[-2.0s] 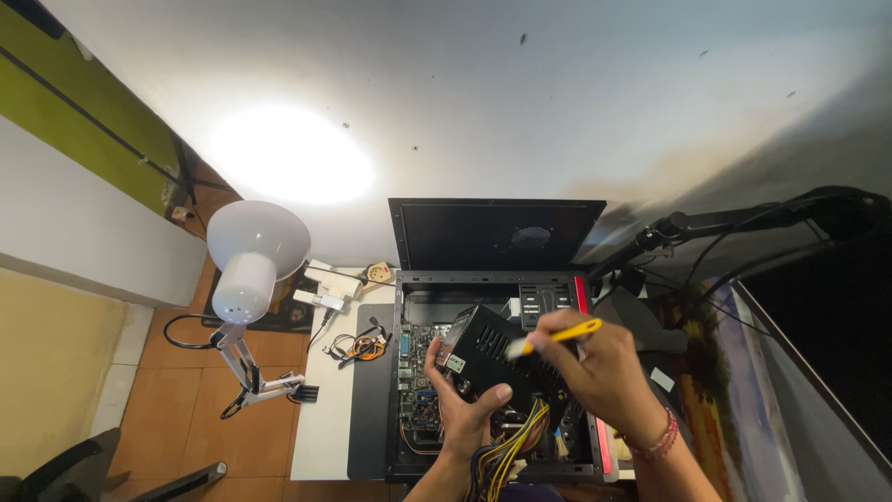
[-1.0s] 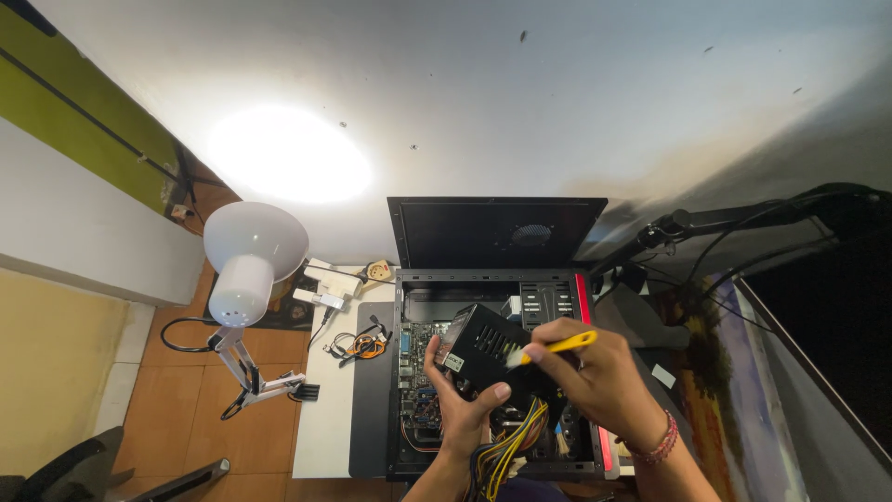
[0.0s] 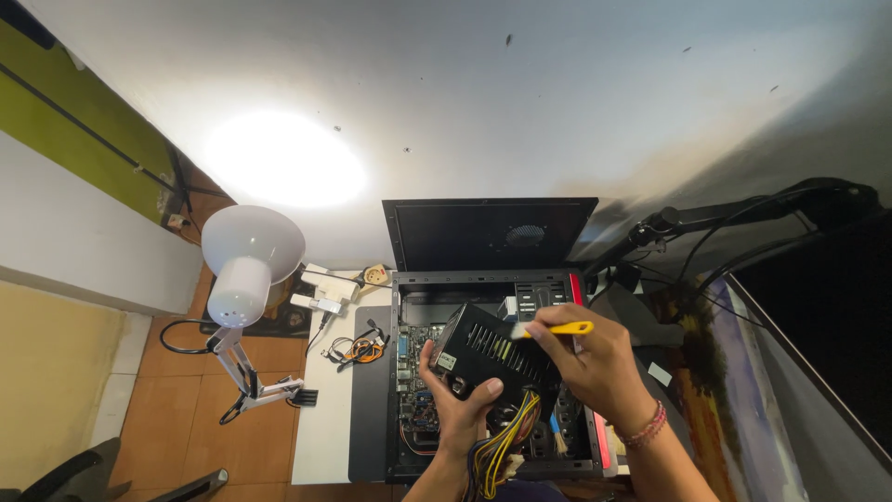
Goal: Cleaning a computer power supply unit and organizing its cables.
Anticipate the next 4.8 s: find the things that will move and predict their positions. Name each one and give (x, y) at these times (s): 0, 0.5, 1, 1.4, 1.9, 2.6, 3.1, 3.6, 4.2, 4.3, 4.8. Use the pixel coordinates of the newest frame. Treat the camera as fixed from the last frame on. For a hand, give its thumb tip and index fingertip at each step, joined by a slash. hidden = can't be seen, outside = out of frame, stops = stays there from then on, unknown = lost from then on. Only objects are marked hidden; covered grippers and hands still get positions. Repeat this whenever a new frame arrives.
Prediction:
small yellow-handled brush: (553, 329) (533, 344) (539, 336) (537, 350) (540, 342) (540, 341) (537, 347) (546, 340) (552, 344) (547, 355) (556, 347)
right hand: (533, 330)/(534, 324) (510, 357)/(517, 348) (513, 351)/(519, 343) (516, 351)/(523, 342) (520, 343)/(530, 338) (518, 351)/(527, 352) (510, 365)/(521, 357) (521, 351)/(528, 351) (529, 347)/(538, 339) (521, 365)/(529, 359) (527, 360)/(533, 351)

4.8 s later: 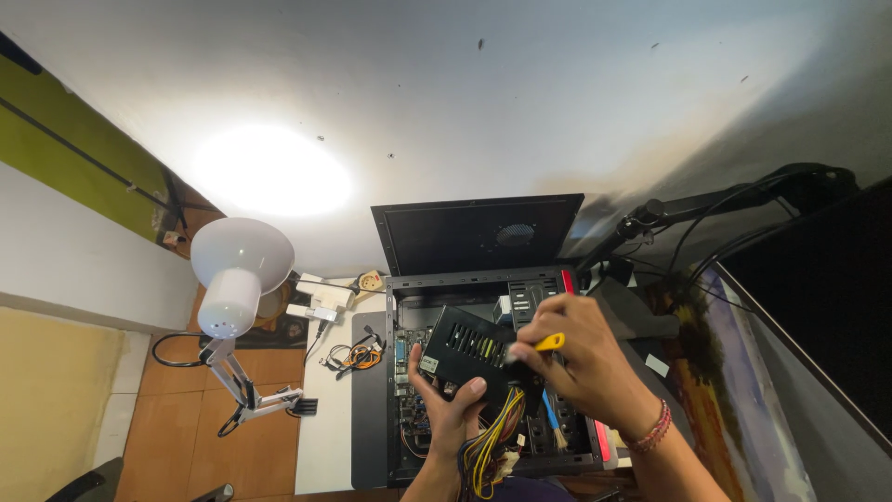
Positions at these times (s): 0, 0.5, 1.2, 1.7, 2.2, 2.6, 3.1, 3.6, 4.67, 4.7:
small yellow-handled brush: (541, 346) (537, 351) (536, 351) (541, 350) (545, 351) (548, 357) (550, 356) (554, 345) (557, 356) (554, 358)
right hand: (513, 361)/(519, 351) (510, 368)/(520, 361) (511, 364)/(519, 358) (515, 367)/(522, 360) (520, 367)/(526, 360) (522, 370)/(530, 366) (524, 364)/(530, 359) (531, 351)/(539, 346) (538, 361)/(541, 356) (536, 368)/(538, 363)

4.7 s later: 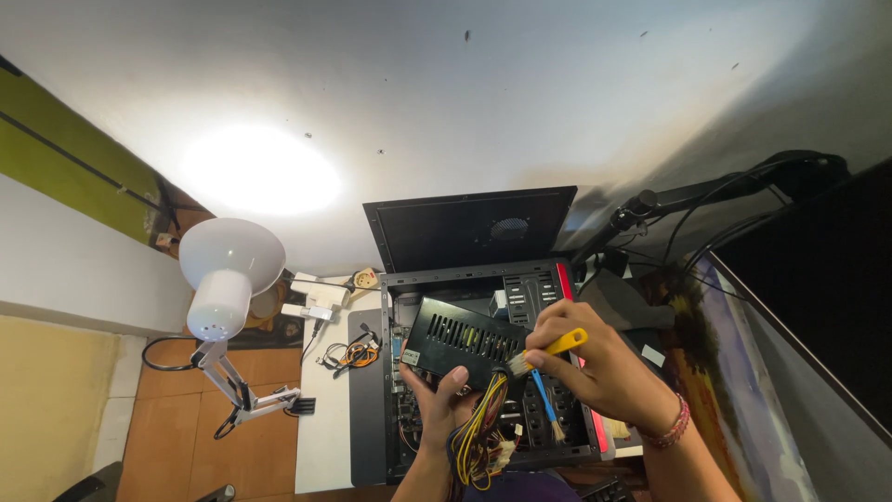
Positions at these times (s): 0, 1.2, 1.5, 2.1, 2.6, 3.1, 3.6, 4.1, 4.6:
black power supply unit with cables: (467, 349) (478, 354) (478, 356) (471, 367) (452, 338) (458, 355) (423, 343) (443, 341) (460, 345)
small yellow-handled brush: (551, 350) (548, 320) (551, 315) (481, 322) (476, 365) (520, 319) (664, 321) (631, 368) (551, 301)
left hand: (461, 371)/(427, 346) (469, 377)/(420, 339) (468, 380)/(414, 342) (472, 384)/(416, 339) (473, 379)/(415, 341) (455, 378)/(406, 342) (423, 365)/(413, 351) (426, 362)/(468, 381) unknown
right hand: (532, 361)/(535, 356) (528, 327)/(524, 319) (525, 317)/(522, 311) (459, 340)/(454, 334) (450, 390)/(444, 385) (506, 322)/(504, 318) (654, 319)/(648, 337) (635, 372)/(625, 373) (561, 313)/(560, 301)

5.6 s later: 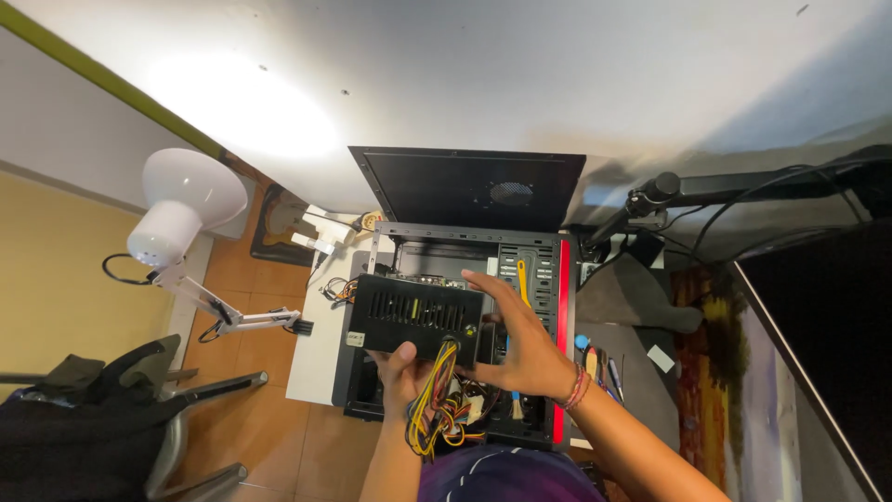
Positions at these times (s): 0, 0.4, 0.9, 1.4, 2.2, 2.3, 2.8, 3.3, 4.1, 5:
black power supply unit with cables: (421, 321) (407, 317) (427, 268) (446, 273) (423, 288) (422, 286) (407, 282) (414, 289) (414, 301) (447, 311)
small yellow-handled brush: (523, 283) (523, 283) (523, 283) (523, 283) (523, 283) (523, 283) (523, 283) (523, 283) (515, 266) (623, 272)
thin blue-handled brush: (516, 402) (516, 402) (516, 402) (516, 402) (516, 402) (516, 402) (510, 369) (505, 338) (524, 267) (614, 293)
left hand: (412, 348)/(373, 310) (401, 347)/(378, 301) (331, 314)/(336, 272) (427, 388)/(415, 319) (452, 357)/(396, 285) (450, 357)/(402, 291) (422, 333)/(403, 310) (426, 351)/(411, 330) (418, 363)/(403, 326) (443, 370)/(428, 335)
right hand: (464, 373)/(464, 276) (447, 370)/(450, 287) (433, 322)/(478, 264) (434, 319)/(492, 292) (397, 348)/(461, 312) (384, 361)/(449, 314) (484, 346)/(501, 336) (502, 348)/(516, 344) (526, 284)/(533, 280) (608, 300)/(611, 293)

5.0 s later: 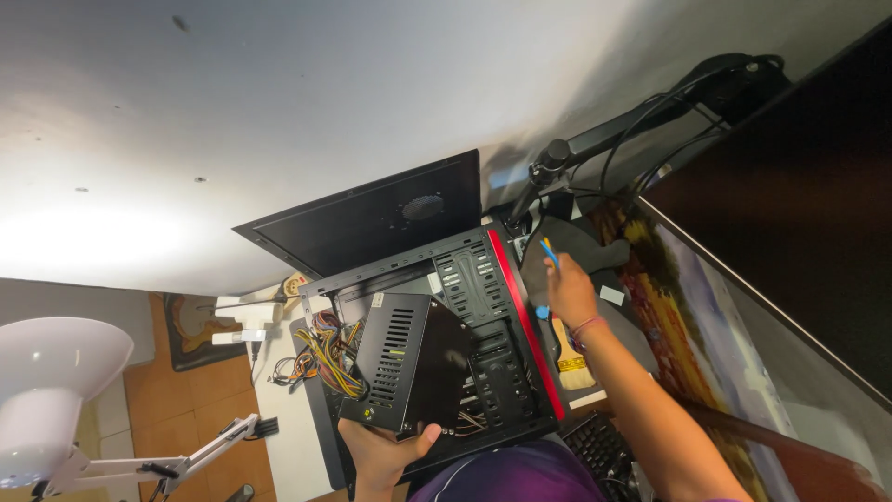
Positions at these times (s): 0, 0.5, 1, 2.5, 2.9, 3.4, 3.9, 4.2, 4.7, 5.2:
black power supply unit with cables: (411, 365) (423, 372) (422, 378) (439, 381) (452, 385) (489, 387) (493, 394) (492, 394) (492, 399) (488, 400)
small yellow-handled brush: (549, 250) (567, 323) (555, 334) (555, 334) hidden hidden hidden hidden hidden hidden
thin blue-handled brush: (552, 257) (555, 328) (545, 336) hidden hidden hidden hidden hidden hidden hidden
red-handled toothbrush: hidden hidden hidden hidden (570, 330) (552, 321) (531, 341) (528, 351) (525, 358) (520, 361)
left hand: (435, 426)/(404, 398) (453, 434)/(423, 399) (450, 441)/(414, 403) (465, 450)/(434, 418) (471, 469)/(417, 380) (460, 457)/(431, 360) (456, 448)/(446, 360) (453, 453)/(452, 375) (454, 454)/(453, 381) (446, 452)/(447, 376)
right hand: (550, 268)/(550, 260) (558, 346)/(566, 338) (544, 355)/(550, 350) (570, 348)/(583, 346) (575, 344)/(580, 337) (547, 341)/(526, 321) (519, 410)/(511, 351) (515, 426)/(506, 361) (517, 431)/(509, 369) (509, 432)/(506, 367)

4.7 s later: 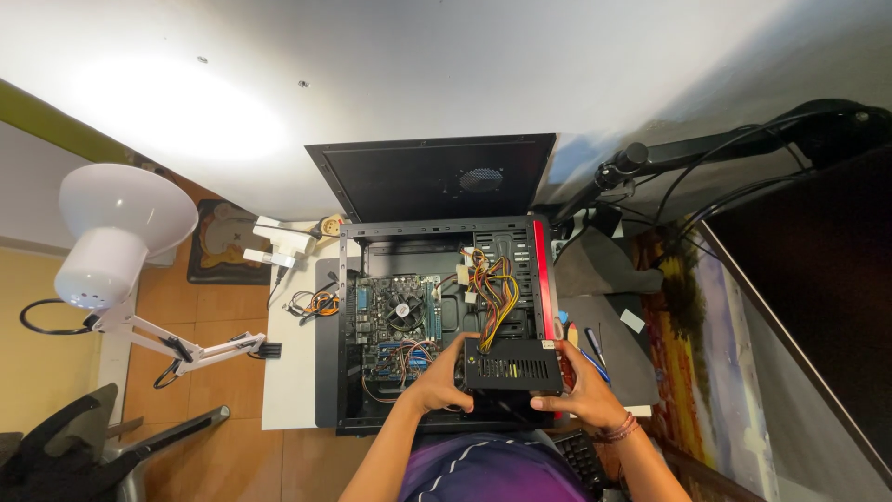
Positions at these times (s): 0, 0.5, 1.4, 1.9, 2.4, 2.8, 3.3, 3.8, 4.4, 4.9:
black power supply unit with cables: (510, 374) (506, 373) (500, 369) (501, 385) stops
red-handled toothbrush: (560, 340) (555, 341) (548, 336) (551, 362) (567, 316) (495, 292) (531, 314) (531, 313) (466, 269) (496, 260)
left hand: (470, 406)/(485, 341) (462, 402)/(480, 335) (467, 400)/(471, 335) (486, 423)/(478, 344) (489, 368)/(485, 349) (475, 352)/(477, 353) (474, 344)/(482, 345) (472, 350)/(473, 343) (477, 357)/(474, 341) (476, 359)/(477, 343)
right hand: (534, 404)/(539, 348) (528, 402)/(538, 344) (529, 395)/(540, 333) (529, 418)/(534, 346) (528, 348)/(540, 314) (493, 315)/(499, 309) (507, 335)/(506, 329) (523, 337)/(526, 323) (465, 294)/(479, 290) (490, 288)/(496, 284)

